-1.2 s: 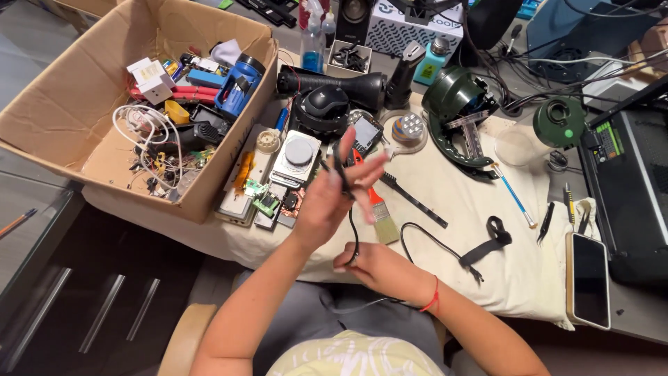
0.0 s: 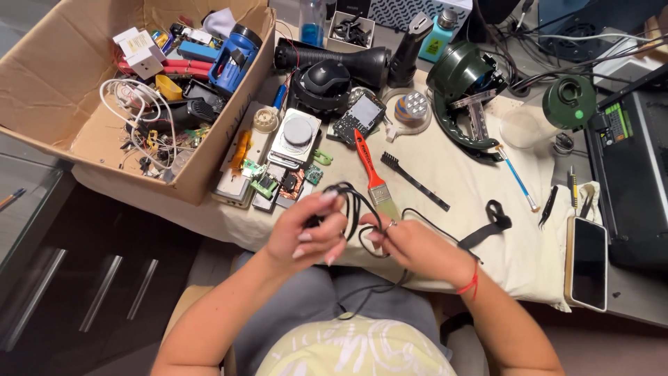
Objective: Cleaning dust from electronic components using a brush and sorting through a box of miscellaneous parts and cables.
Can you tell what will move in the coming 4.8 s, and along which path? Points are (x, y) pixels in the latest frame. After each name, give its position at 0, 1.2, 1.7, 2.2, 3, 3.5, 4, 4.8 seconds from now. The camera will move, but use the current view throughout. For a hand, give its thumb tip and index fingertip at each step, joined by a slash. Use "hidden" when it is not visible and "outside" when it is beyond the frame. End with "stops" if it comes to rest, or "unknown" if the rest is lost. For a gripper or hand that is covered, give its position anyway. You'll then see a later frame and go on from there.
black cable with velcro strap: (352, 209) (297, 186) (347, 185) (357, 217) (378, 259) (378, 268) (361, 230) (332, 233)
left hand: (333, 195)/(332, 214) (249, 162)/(250, 192) (332, 187)/(328, 223) (360, 224)/(358, 244) (371, 276)/(375, 296) (365, 242)/(348, 282) (342, 211)/(336, 244) (339, 259)/(361, 260)

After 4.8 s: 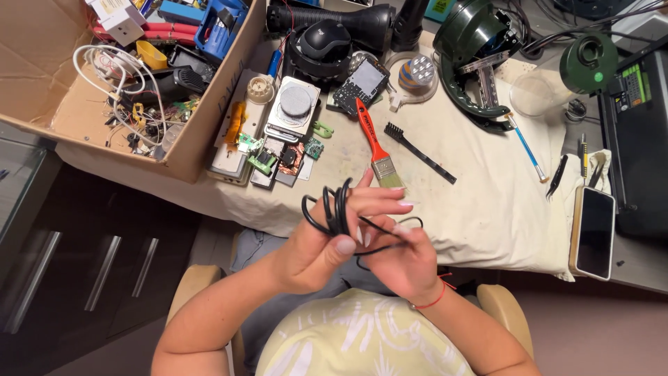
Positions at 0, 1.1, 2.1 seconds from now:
black cable with velcro strap: (339, 211) (374, 210) (339, 183)
left hand: (350, 240)/(372, 240) (386, 237)/(373, 231) (294, 157)/(298, 183)
right hand: (399, 226)/(372, 239) (409, 263)/(405, 267) (385, 264)/(378, 261)

